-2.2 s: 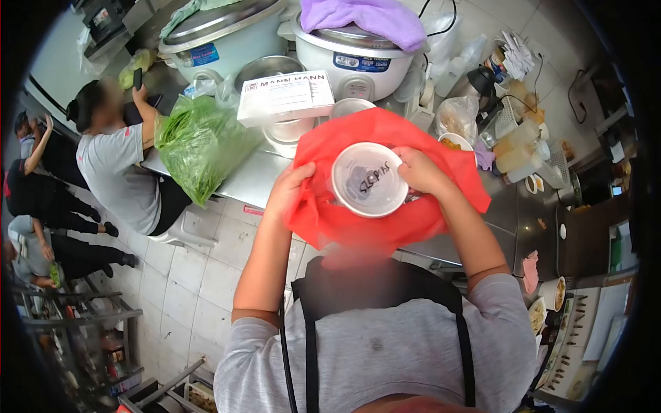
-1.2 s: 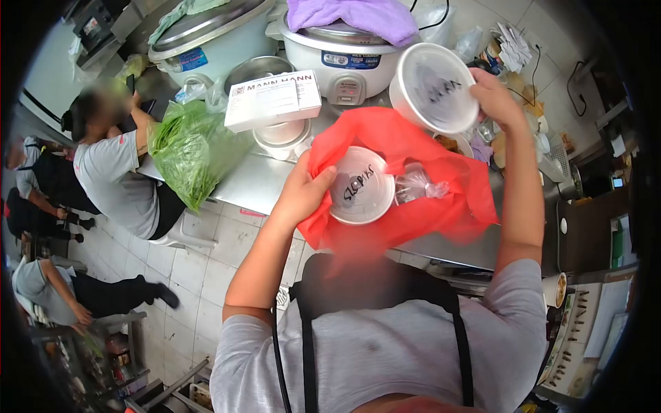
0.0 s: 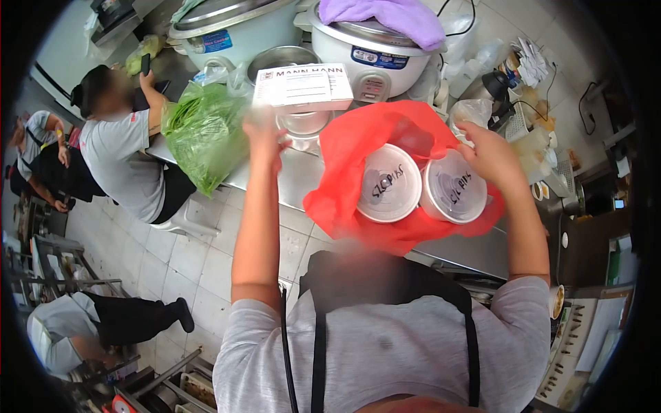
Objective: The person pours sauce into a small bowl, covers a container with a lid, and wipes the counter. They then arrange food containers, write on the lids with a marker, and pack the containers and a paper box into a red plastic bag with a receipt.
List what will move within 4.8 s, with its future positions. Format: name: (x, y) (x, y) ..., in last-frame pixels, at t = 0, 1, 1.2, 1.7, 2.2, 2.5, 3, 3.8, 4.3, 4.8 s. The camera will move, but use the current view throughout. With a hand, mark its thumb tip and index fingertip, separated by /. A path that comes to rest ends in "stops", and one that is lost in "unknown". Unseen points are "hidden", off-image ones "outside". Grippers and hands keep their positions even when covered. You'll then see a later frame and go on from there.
red plastic bag: (387, 173) (387, 173) (387, 173) (363, 174) (396, 177) (396, 177) (417, 209) (431, 169) stops
lidded white tub marked spinach: (304, 120) (300, 97) (305, 89) (404, 153) (397, 154) (402, 175) stops
lidded white food tub: (305, 138) (305, 138) (305, 138) (305, 138) (307, 117) (288, 96) (492, 163) (495, 171) stops
white Mann Hann paper box: (303, 89) (212, 107) stops
left hand: (272, 109)/(266, 113) (185, 124)/(182, 133) (177, 128)/(165, 138) (315, 134)/(326, 120) (289, 122)/(290, 120) (259, 107)/(256, 96) (473, 117)/(477, 118) (492, 154)/(481, 139) (168, 107)/(155, 116) (186, 118)/(190, 120)
right hand: (466, 148)/(464, 129) (303, 117)/(300, 110) (315, 103)/(311, 97) (424, 193)/(422, 186) (406, 204)/(412, 194) (457, 203)/(486, 174) (544, 183)/(541, 175) unknown

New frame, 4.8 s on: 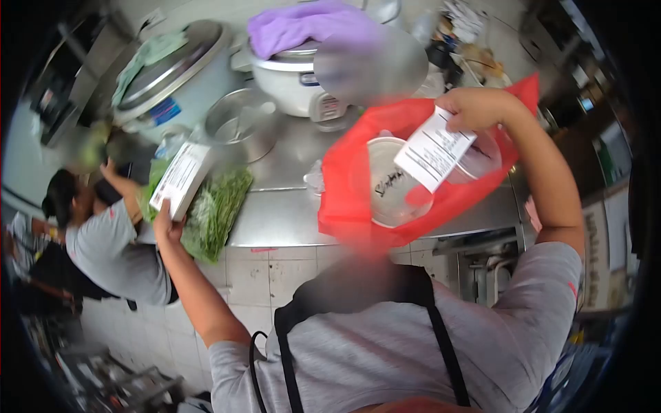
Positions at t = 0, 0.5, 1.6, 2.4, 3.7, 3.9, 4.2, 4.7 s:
red plastic bag: (413, 173) (413, 173) (413, 173) (435, 168) (399, 190) (387, 194) (386, 185) (408, 186)
white Mann Hann paper box: (182, 180) (399, 152) (379, 163) (416, 163) stops
white paper receipt: (435, 149) (480, 142) (463, 153) stops
small knotted clear plastic bag: (314, 181) hidden (313, 184) (432, 217) (415, 234) (415, 234) hidden hidden
left hand: (164, 198)/(169, 198) (303, 141)/(318, 133) (307, 169)/(294, 146) (456, 213)/(432, 136) (447, 238)/(417, 220) (361, 228)/(325, 194) (245, 143)/(268, 136) (534, 110)/(516, 76)
right hand: (457, 132)/(450, 125) (487, 137)/(485, 134) (406, 210)/(378, 187) (480, 240)/(479, 226) (479, 168)/(486, 129) (474, 138)/(471, 119) (532, 97)/(523, 88) (534, 81)/(530, 58)

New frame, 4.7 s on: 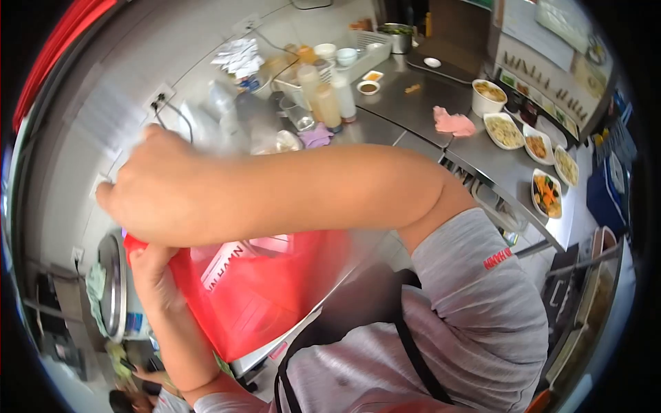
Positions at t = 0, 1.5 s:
left hand: (165, 234)/(159, 199) (174, 333)/(171, 308)
right hand: (142, 215)/(128, 199) (277, 191)/(267, 184)

